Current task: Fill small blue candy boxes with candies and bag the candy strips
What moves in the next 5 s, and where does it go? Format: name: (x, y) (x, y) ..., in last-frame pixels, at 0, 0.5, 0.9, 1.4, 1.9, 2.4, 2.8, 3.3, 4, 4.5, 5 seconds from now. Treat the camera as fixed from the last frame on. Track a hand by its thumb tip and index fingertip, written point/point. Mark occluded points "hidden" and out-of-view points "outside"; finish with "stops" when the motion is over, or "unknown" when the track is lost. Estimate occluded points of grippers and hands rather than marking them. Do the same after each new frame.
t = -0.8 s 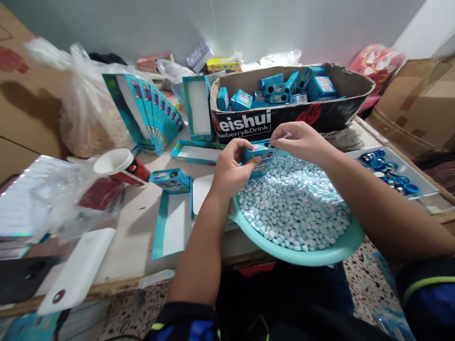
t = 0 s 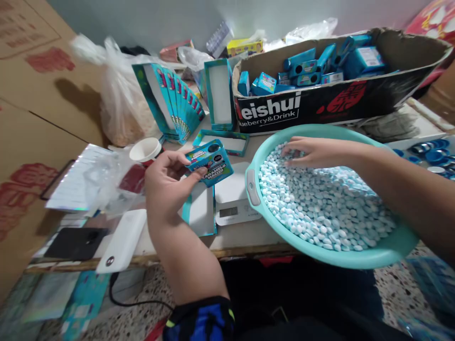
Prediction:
small blue candy box: (210, 163) (226, 171) stops
small white and blue candy: hidden hidden hidden hidden hidden (294, 172) (248, 154) hidden hidden hidden hidden
left hand: (209, 172)/(187, 169) (225, 180)/(210, 172) (166, 149)/(162, 156) (143, 157)/(140, 161) (149, 153)/(155, 159) (155, 153)/(155, 158) (155, 153)/(157, 159) (152, 157)/(154, 162) (169, 153)/(170, 155) (316, 213)/(315, 216) (315, 207)/(325, 209)
right hand: (283, 167)/(281, 162) (288, 182)/(283, 168) (292, 185)/(289, 172) (295, 183)/(295, 177) (297, 180)/(298, 177) (296, 174)/(298, 174) (246, 163)/(251, 162) (241, 159)/(231, 162) (274, 194)/(271, 190) (291, 171)/(289, 171) (285, 178)/(282, 174)

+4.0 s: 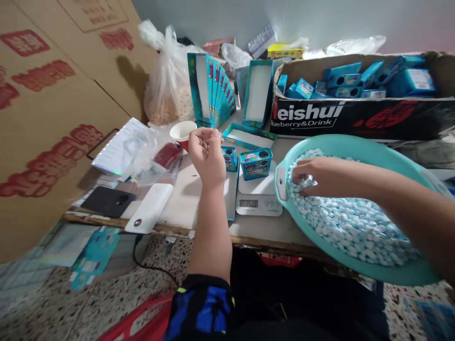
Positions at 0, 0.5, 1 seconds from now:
left hand: (219, 131)/(216, 134) (343, 217)/(341, 221) (343, 211)/(352, 216)
right hand: (300, 192)/(297, 187) (320, 174)/(317, 173) (313, 179)/(309, 175)

